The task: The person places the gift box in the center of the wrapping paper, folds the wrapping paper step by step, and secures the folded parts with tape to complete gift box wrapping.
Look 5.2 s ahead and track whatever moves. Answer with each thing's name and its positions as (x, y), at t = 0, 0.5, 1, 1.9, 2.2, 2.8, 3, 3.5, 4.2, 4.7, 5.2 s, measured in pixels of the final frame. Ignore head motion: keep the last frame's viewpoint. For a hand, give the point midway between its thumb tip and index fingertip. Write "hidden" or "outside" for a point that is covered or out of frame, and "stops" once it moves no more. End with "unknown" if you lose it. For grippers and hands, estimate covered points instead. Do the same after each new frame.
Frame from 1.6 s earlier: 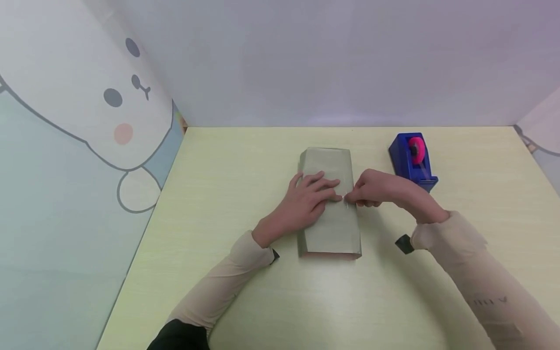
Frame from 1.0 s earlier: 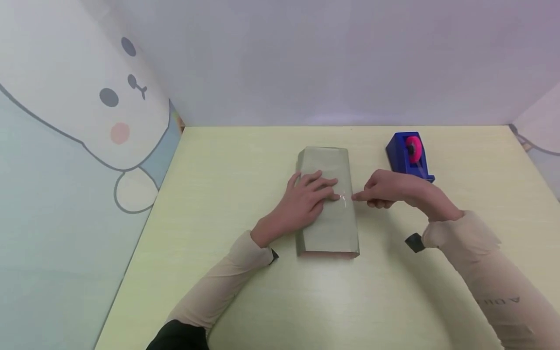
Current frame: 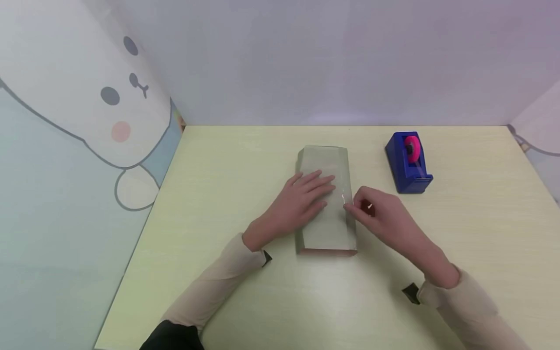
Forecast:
left hand: (332, 196) (321, 211) (319, 212) (319, 214) (318, 215) (315, 210) (316, 212) (316, 208) (326, 218) (325, 223) (321, 225)
right hand: (354, 211) (339, 221) (340, 220) (338, 220) (340, 217) (343, 215) (343, 215) (346, 219) (352, 236) (346, 233) (345, 236)

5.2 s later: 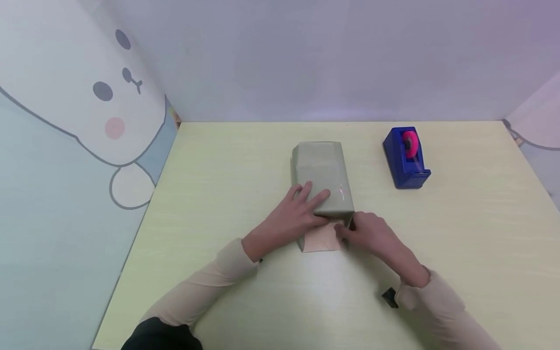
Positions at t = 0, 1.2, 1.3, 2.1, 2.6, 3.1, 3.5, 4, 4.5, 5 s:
left hand: (321, 222) (321, 218) (325, 217) (328, 215) (328, 214) (328, 216) (328, 214) (326, 221) (296, 232) (296, 244)
right hand: (345, 232) (352, 240) (352, 235) (349, 243) (355, 226) (354, 243) (353, 218) (344, 208) stops

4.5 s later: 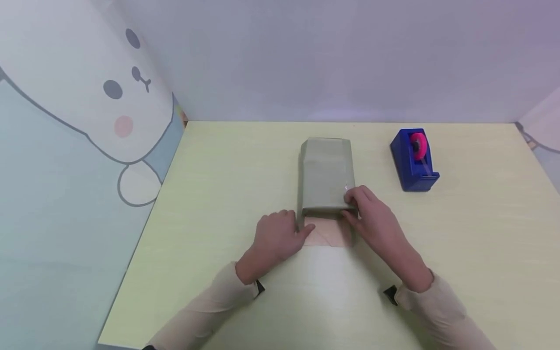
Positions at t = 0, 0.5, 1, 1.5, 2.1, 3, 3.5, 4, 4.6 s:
left hand: (301, 232) (301, 244) (309, 258) (341, 244) (341, 243) (328, 204) (327, 200) stops
right hand: (349, 209) (349, 210) (348, 209) (349, 209) (349, 210) (350, 210) (361, 231) (351, 233) (340, 224)

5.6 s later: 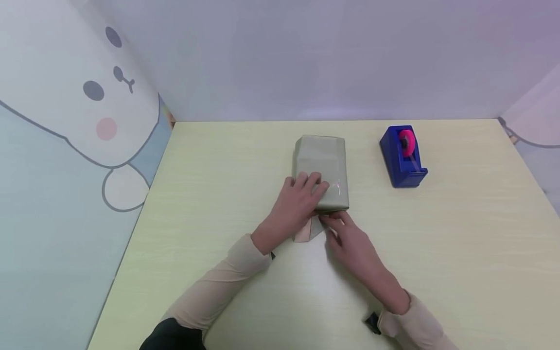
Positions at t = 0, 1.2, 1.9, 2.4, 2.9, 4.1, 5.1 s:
right hand: (328, 226) (351, 213) (349, 219) (345, 217) (349, 218) (327, 247) (342, 222)

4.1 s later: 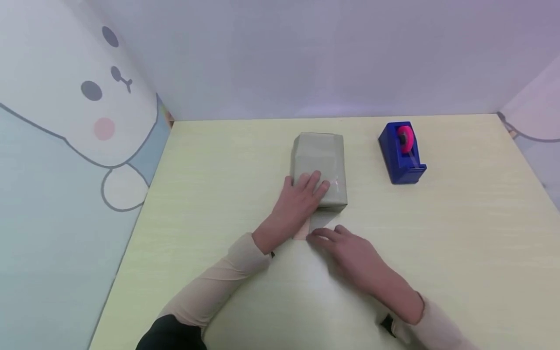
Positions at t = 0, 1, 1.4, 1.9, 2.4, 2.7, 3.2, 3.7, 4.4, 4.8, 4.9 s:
left hand: (317, 194) (318, 192) (318, 195) (280, 200) (297, 224) (300, 220) (298, 226) (296, 227) (305, 228) (306, 231) (309, 233)
right hand: (326, 244) (340, 219) (338, 205) stops

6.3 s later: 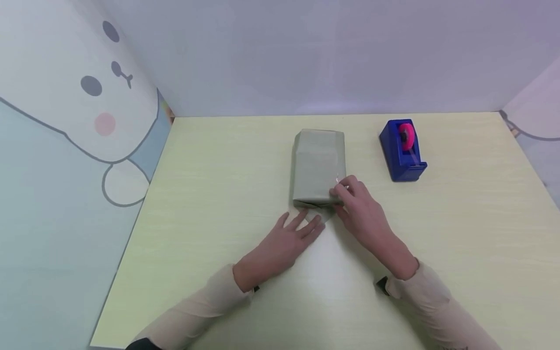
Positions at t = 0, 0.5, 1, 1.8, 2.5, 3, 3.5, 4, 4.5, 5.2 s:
left hand: (312, 237) (312, 234) (314, 225) (312, 223) (312, 225) (310, 223) (301, 197) (308, 198) (319, 197) (321, 197)

